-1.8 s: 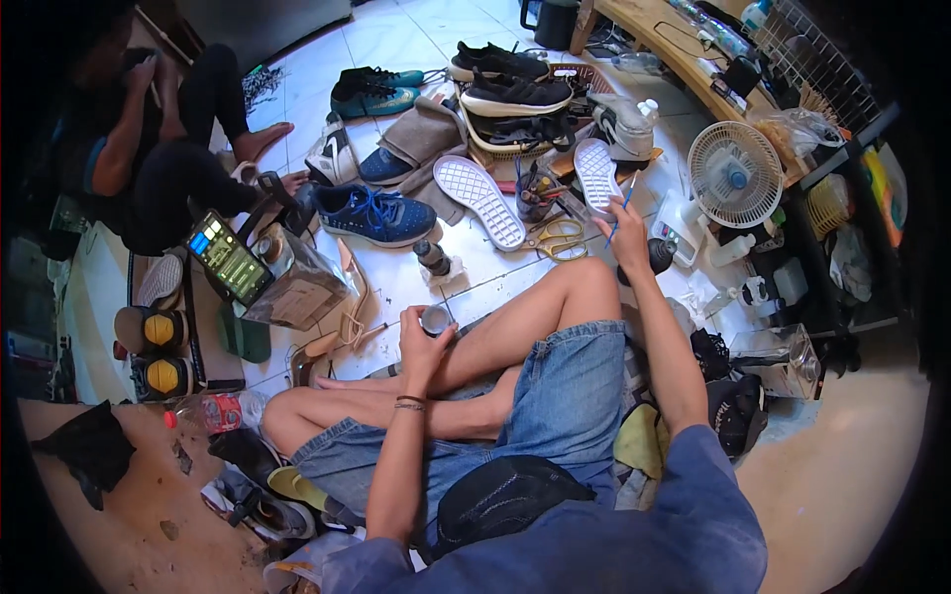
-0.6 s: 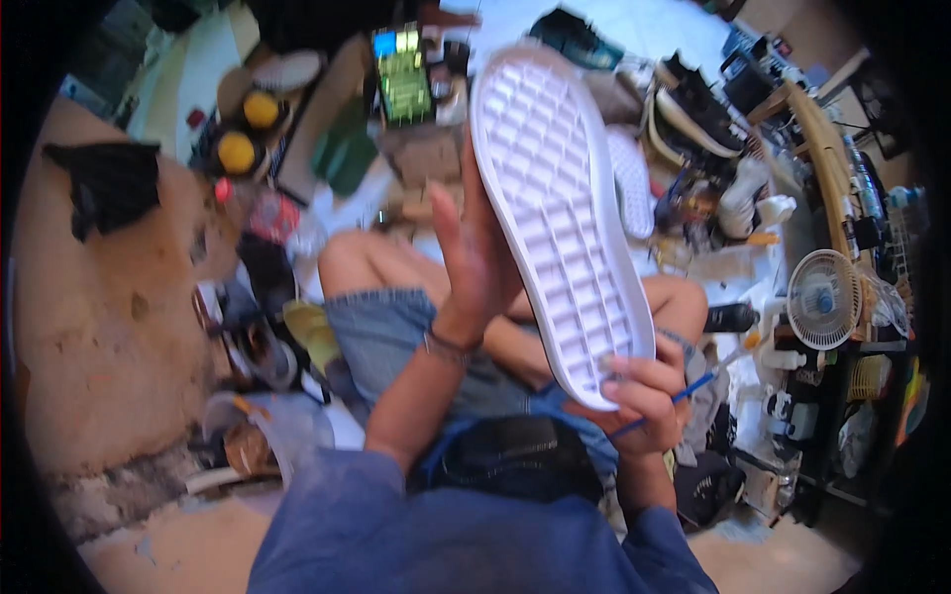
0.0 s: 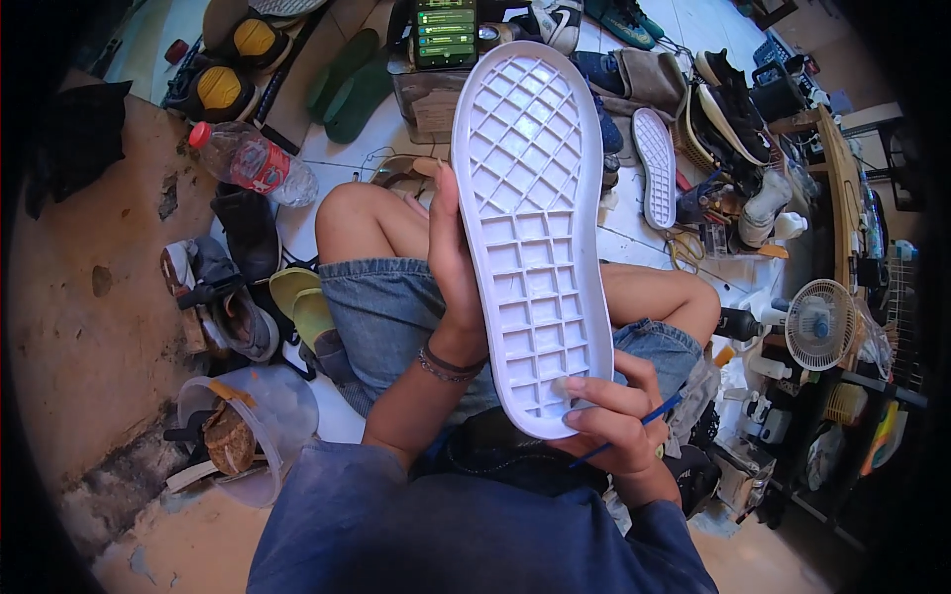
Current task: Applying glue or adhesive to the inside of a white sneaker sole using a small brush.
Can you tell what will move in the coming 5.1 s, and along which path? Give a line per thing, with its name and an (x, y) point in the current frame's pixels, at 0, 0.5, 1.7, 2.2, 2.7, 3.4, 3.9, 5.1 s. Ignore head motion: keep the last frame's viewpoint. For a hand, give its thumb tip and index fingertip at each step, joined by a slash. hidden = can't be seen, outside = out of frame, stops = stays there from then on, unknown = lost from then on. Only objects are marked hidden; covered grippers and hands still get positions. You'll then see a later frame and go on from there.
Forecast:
white sneaker sole: (530, 241) (390, 216) (445, 272) (436, 269) (425, 271) (442, 337) stops
small blue-handled brush: (651, 416) (655, 317) (608, 302) (732, 258) (763, 242) (681, 291) (663, 345) (709, 324)
small round glue cup: hidden (583, 225) (583, 318) (575, 311) stops
left hand: (440, 174)/(517, 155) (331, 200)/(441, 197) (371, 254)/(456, 254) (389, 243)/(436, 242) (380, 244)/(440, 244) (580, 326)/(578, 254) (577, 338)/(572, 331) (615, 390)/(597, 386)
right hand: (539, 428)/(572, 409) (580, 318)/(612, 280) (570, 328)/(588, 297) (749, 249)/(718, 227) (781, 252)/(755, 231) (687, 287)/(678, 295) (639, 349)/(639, 334) (728, 323)/(711, 319)

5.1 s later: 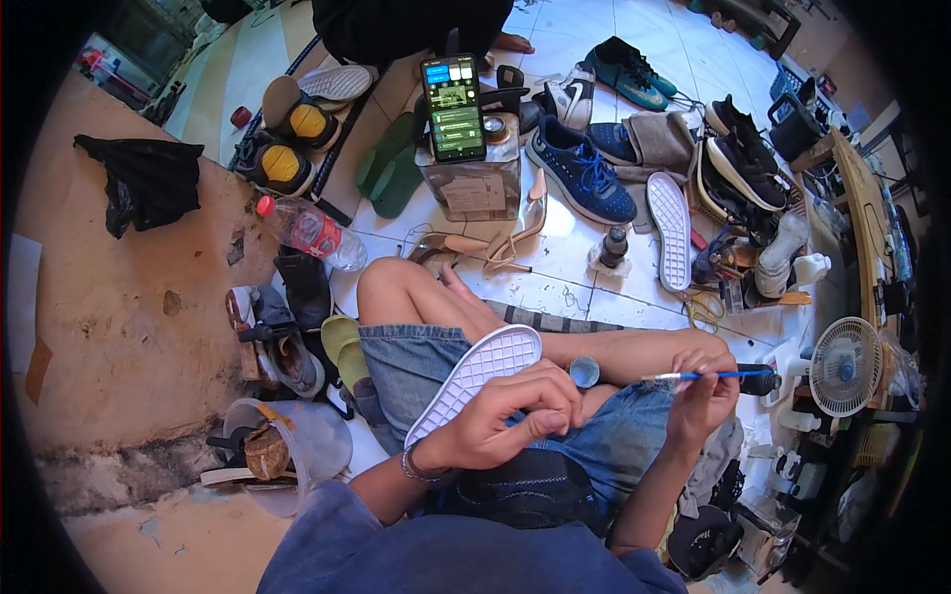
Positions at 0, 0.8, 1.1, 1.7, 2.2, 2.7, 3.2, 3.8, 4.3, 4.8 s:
white sneaker sole: (464, 382) (464, 382) (464, 382) (464, 382) (464, 382) (469, 389) (473, 392) (447, 357) (452, 356) (490, 336)
small blue-handled brush: (695, 376) (642, 359) (611, 367) (603, 367) (618, 368) (623, 363) (630, 363) (664, 368) (694, 365) (725, 380)
left hand: (570, 428)/(561, 425) (454, 326)/(437, 348) (423, 285)/(423, 316) (414, 286)/(418, 314) (433, 302)/(430, 326) (455, 352)/(448, 339) (486, 376)/(476, 335) (394, 314)/(455, 303) (411, 318)/(479, 310) (444, 295)/(510, 282)
right hand: (711, 373)/(701, 372) (636, 358)/(636, 355) (594, 371)/(609, 370) (584, 373)/(598, 368) (599, 373)/(609, 375) (625, 355)/(628, 365) (617, 359)/(620, 372) (639, 362)/(641, 372) (701, 358)/(695, 361) (721, 369)/(719, 367)

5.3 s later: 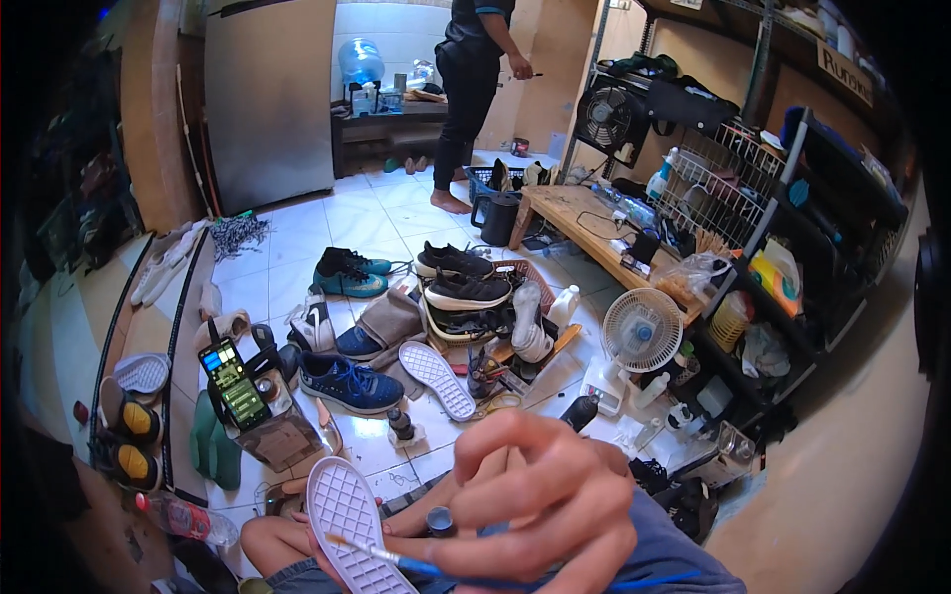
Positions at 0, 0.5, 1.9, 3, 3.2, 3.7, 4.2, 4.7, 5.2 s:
white sneaker sole: (354, 532) (345, 535) (392, 539) (403, 545) (403, 547) (415, 556) stops
small blue-handled brush: (498, 579) (553, 585) (508, 404) (473, 468) (457, 479) (441, 475) (439, 497) (438, 500) (436, 462)
left hand: (303, 480)/(347, 451) (301, 467)/(348, 437) (333, 512)/(382, 477) (334, 528)/(393, 491) (334, 531)/(392, 495) (339, 546)/(381, 502) (350, 551)/(366, 517) (328, 558)/(377, 513) (339, 557)/(390, 516)
right hand: (451, 576)/outside outside (527, 395)/(501, 397) (449, 471)/(450, 459) (434, 490)/(433, 476) (416, 481)/(412, 466) (412, 493)/(398, 479) (405, 503)/(395, 488) (404, 474)/(401, 461)

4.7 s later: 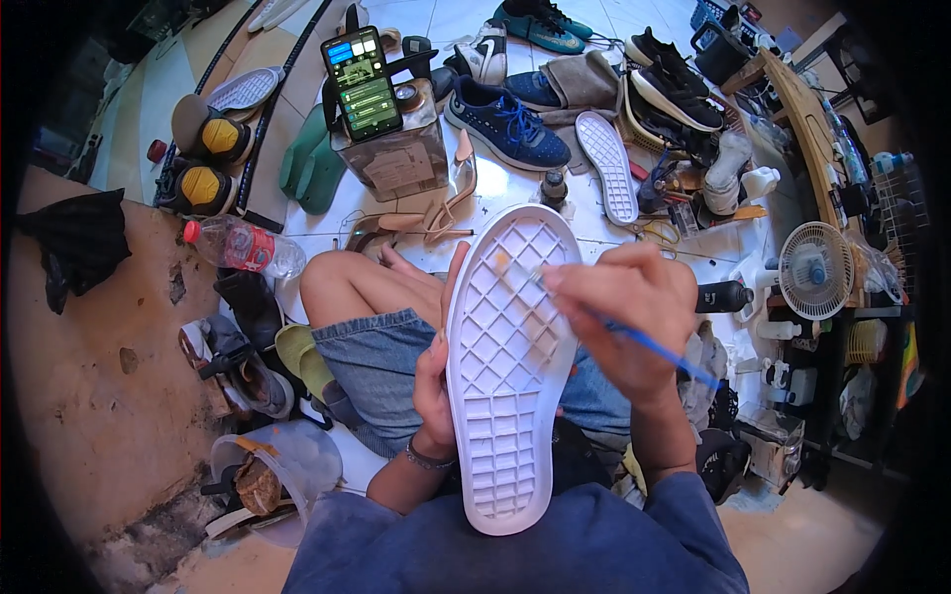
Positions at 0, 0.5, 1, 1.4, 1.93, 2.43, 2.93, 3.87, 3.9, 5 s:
white sneaker sole: (508, 370) (512, 370) (508, 369) (508, 371) (510, 370) (503, 373) (488, 370) (420, 339) (420, 335) (465, 359)
small blue-handled brush: (609, 322) (631, 267) (617, 299) (587, 328) (630, 261) (582, 314) (614, 258) (604, 289) (599, 299) (634, 291)
left hand: (404, 335)/(495, 291) (421, 338)/(508, 302) (448, 340)/(470, 279) (425, 338)/(490, 294) (426, 340)/(489, 293) (397, 337)/(465, 295) (423, 342)/(462, 288) (374, 309)/(436, 291) (372, 306)/(432, 289) (396, 322)/(456, 312)
right hand: (558, 302)/(562, 277) (576, 260)/(585, 241) (554, 281)/(569, 267) (540, 298)/(549, 286) (567, 250)/(579, 237) (512, 315)/(520, 307) (543, 254)/(561, 249) (579, 291)/(587, 285) (574, 305)/(583, 299) (621, 292)/(612, 297)

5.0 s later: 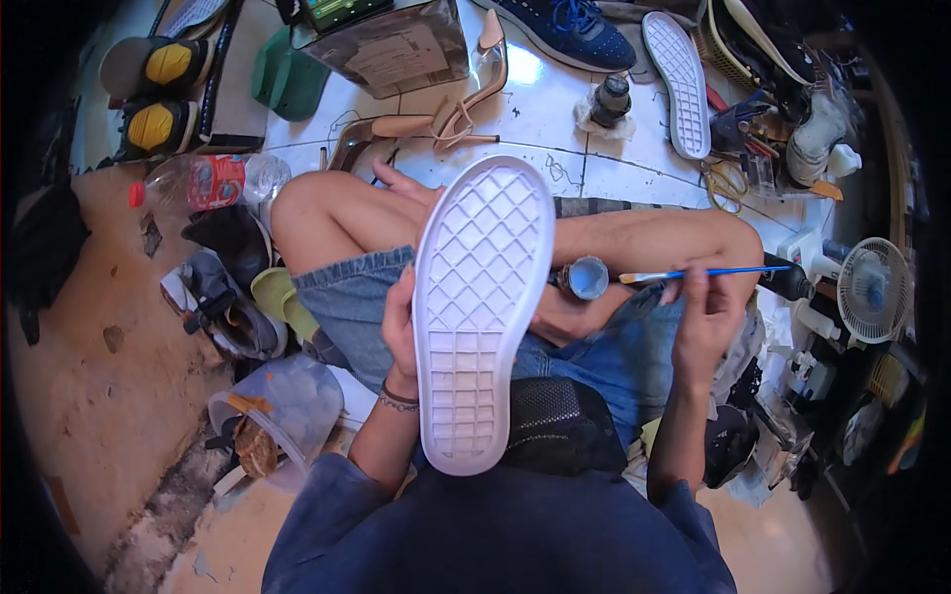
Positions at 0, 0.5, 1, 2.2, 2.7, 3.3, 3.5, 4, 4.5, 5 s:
white sneaker sole: (475, 315) (505, 414) (501, 424) (507, 390) (409, 276) (494, 313) (521, 340) (543, 427) (531, 443) (501, 358)
small blue-handled brush: (703, 272) (653, 398) (635, 448) (615, 387) (613, 271) (647, 261) (749, 294) (671, 460) (655, 474) (663, 394)
left hand: (388, 270)/(468, 248) (428, 391)/(498, 270) (435, 401)/(496, 277) (418, 329)/(485, 296) (332, 240)/(412, 203) (399, 261)/(464, 238) (439, 285)/(498, 248) (467, 383)/(534, 255) (463, 410)/(535, 265) (407, 294)/(474, 258)
right hand: (687, 268)/(673, 270) (553, 380)/(577, 365) (539, 410)/(557, 401) (522, 390)/(527, 381) (590, 280)/(599, 275) (623, 273)/(624, 273) (717, 285)/(704, 280) (571, 442)/(588, 430) (574, 435)/(584, 433) (573, 384)/(588, 373)

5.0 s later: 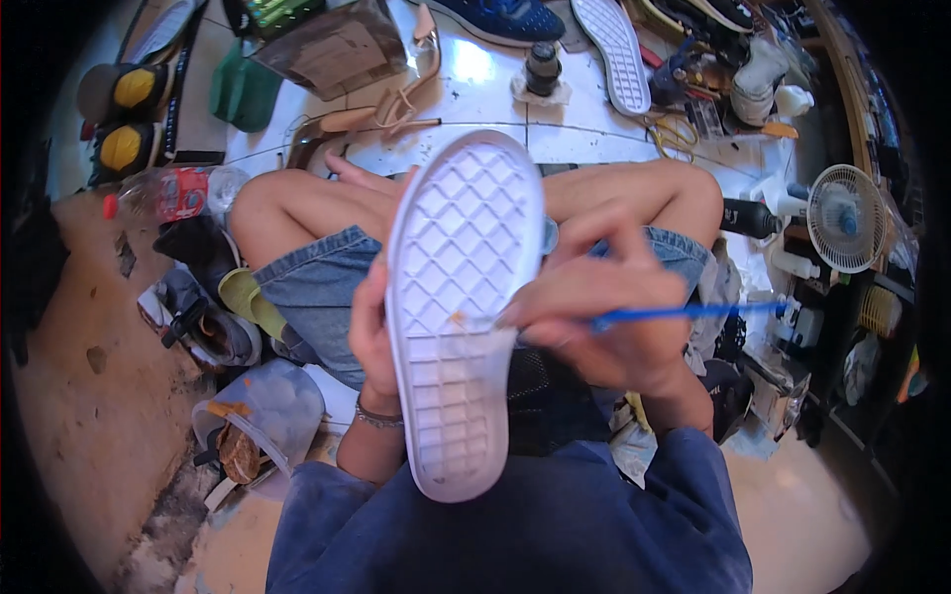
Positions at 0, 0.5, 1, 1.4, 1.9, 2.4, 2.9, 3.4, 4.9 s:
white sneaker sole: (459, 316) (371, 246) (454, 278) (502, 316) (492, 353) (490, 356) (483, 362) (486, 330) (474, 292)
small blue-handled brush: (624, 315) (564, 237) (646, 207) (620, 324) (610, 392) (607, 426) (639, 374) (586, 339) (697, 289)
left hand: (361, 261)/(422, 221) (300, 212)/(371, 182) (359, 238)/(415, 214) (415, 255)/(466, 159) (415, 303)/(466, 171) (410, 296)/(464, 173) (371, 278)/(447, 218) (401, 261)/(451, 193) (409, 270)/(424, 191)
right hand: (527, 319)/(537, 300) (547, 248)/(554, 239) (622, 211)/(619, 213) (519, 325)/(537, 292) (504, 384)/(523, 345) (513, 398)/(507, 374) (509, 345)/(520, 325) (508, 357)/(507, 353) (655, 285)/(662, 265)

